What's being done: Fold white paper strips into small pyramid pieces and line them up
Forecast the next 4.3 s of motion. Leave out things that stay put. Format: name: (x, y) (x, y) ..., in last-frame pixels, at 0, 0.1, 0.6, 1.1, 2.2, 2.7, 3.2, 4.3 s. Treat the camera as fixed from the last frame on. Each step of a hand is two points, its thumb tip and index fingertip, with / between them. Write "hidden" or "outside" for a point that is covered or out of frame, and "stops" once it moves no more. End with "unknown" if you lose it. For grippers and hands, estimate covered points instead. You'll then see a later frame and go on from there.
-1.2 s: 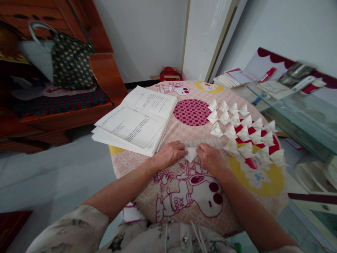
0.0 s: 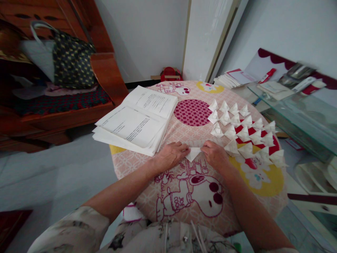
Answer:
folded white paper piece: (193, 153) (193, 153) (192, 155) (193, 153) (190, 152) (189, 150) (190, 150) (191, 162)
left hand: (185, 156)/(189, 153) (184, 156)/(189, 153) (184, 156)/(190, 152) (184, 155)/(189, 153) (187, 144)/(186, 145) (175, 144)/(182, 143) (183, 148)/(183, 146) (185, 164)/(186, 166)
right hand: (205, 150)/(203, 156) (207, 150)/(205, 156) (194, 149)/(194, 150) (198, 149)/(198, 149) (192, 147)/(193, 148) (196, 147)/(195, 147) (197, 148)/(195, 145) (195, 164)/(191, 167)

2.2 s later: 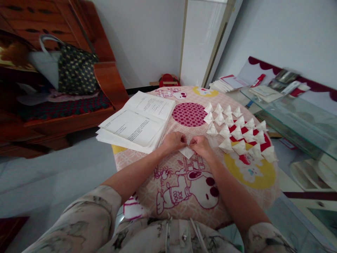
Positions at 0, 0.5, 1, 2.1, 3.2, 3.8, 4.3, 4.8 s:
folded white paper piece: (187, 151) (187, 149) (188, 149) (188, 158) (185, 160) (187, 157) (183, 156) (183, 156)
left hand: (185, 144)/(184, 144) (174, 143)/(180, 143) (181, 147)/(181, 146) (183, 160)/(184, 162) (180, 154)/(177, 154) (179, 156)/(177, 149) stops
right hand: (190, 147)/(190, 147) (194, 147)/(192, 147) (194, 147)/(192, 145) (192, 160)/(189, 163) (199, 161)/(197, 161) (206, 166)/(198, 155) (198, 164)/(188, 156) (197, 165)/(189, 155)

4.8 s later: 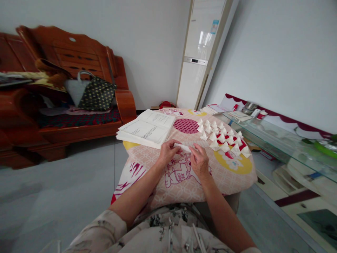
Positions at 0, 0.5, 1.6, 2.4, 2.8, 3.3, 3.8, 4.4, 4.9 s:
folded white paper piece: (184, 148) (184, 147) (184, 149) (190, 154) (187, 147) stops
left hand: (182, 148)/(181, 145) (182, 148)/(181, 144) (184, 151)/(184, 150) (189, 150)/(187, 153) (188, 142)/(185, 145) (190, 147)/(188, 145) (186, 145)/(186, 145) (187, 147)/(188, 146) (187, 142)/(188, 143)
right hand: (194, 154)/(188, 147) (194, 154)/(187, 148) (189, 155)/(189, 155) (193, 154)/(191, 154) (192, 145)/(190, 146) (192, 144)/(191, 146) (190, 143)/(190, 147) (190, 145)/(191, 149) (190, 144)/(192, 151)

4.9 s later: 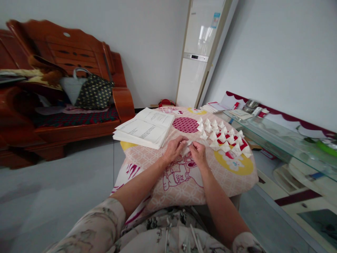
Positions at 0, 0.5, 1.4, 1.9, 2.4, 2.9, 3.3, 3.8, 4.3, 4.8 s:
folded white paper piece: (186, 148) (187, 149) (190, 142) (184, 140) (186, 148) (188, 149) (188, 149) (188, 150) (188, 151) (188, 147)
left hand: (186, 142)/(187, 143) (186, 143)/(184, 147) (187, 149)/(187, 144) (181, 140)/(179, 142) (187, 145)/(187, 145) (190, 149)/(188, 145) (188, 148)/(187, 147) stops
right hand: (189, 145)/(191, 151) (192, 142)/(191, 149) (197, 141)/(196, 141) (195, 145)/(193, 142) (189, 146)/(188, 145) (191, 145)/(190, 146) (189, 146)/(190, 147) (189, 147)/(191, 149) (189, 148)/(191, 150) (189, 146)/(189, 147)

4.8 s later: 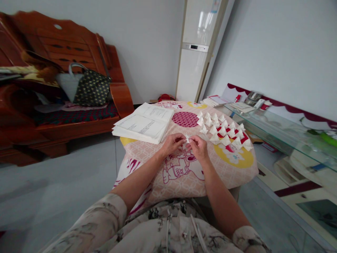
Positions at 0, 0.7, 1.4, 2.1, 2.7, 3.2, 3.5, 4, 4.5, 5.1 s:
folded white paper piece: (187, 141) (180, 138) (182, 145) (183, 142) (184, 139) (184, 139) (182, 140) (181, 141) (186, 136) (187, 141)
left hand: (187, 141)/(186, 142) (180, 135)/(182, 133) (185, 140)/(186, 142) (184, 138)/(184, 140) (183, 136)/(183, 137) (182, 136)/(183, 137) (182, 136)/(182, 137) (181, 135)/(179, 139) (184, 138)/(184, 137) (186, 141)/(183, 145)
right hand: (189, 140)/(188, 141) (182, 146)/(179, 148) (187, 141)/(187, 144) (192, 138)/(191, 140) (189, 140)/(189, 142) (189, 140)/(188, 142) (189, 141)/(188, 142) (188, 142)/(186, 143) (193, 138)/(192, 140) (193, 137)/(193, 138)

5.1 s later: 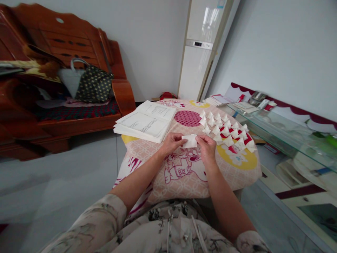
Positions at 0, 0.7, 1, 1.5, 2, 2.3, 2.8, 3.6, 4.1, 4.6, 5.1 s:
folded white paper piece: (190, 141) (191, 143) (191, 143) (190, 144) (191, 146) (189, 145) (188, 147) (190, 145) (191, 143) (188, 149) (184, 143)
left hand: (189, 141)/(185, 145) (189, 140)/(185, 144) (189, 141)/(188, 140) (189, 144)/(187, 140) (189, 144)/(184, 145) (189, 144)/(186, 141) (190, 140)/(188, 143) (190, 141)/(185, 143) (189, 139)/(184, 142) (191, 142)/(187, 144) (185, 136)/(181, 139)
right hand: (196, 137)/(195, 138) (198, 138)/(198, 139) (198, 138)/(197, 140) (195, 140)/(195, 141) (195, 140)/(195, 143) (194, 140)/(194, 142) (192, 141)/(192, 144) (194, 139)/(194, 142) (197, 138)/(196, 140) (192, 142)/(192, 143) (189, 144)/(189, 147)

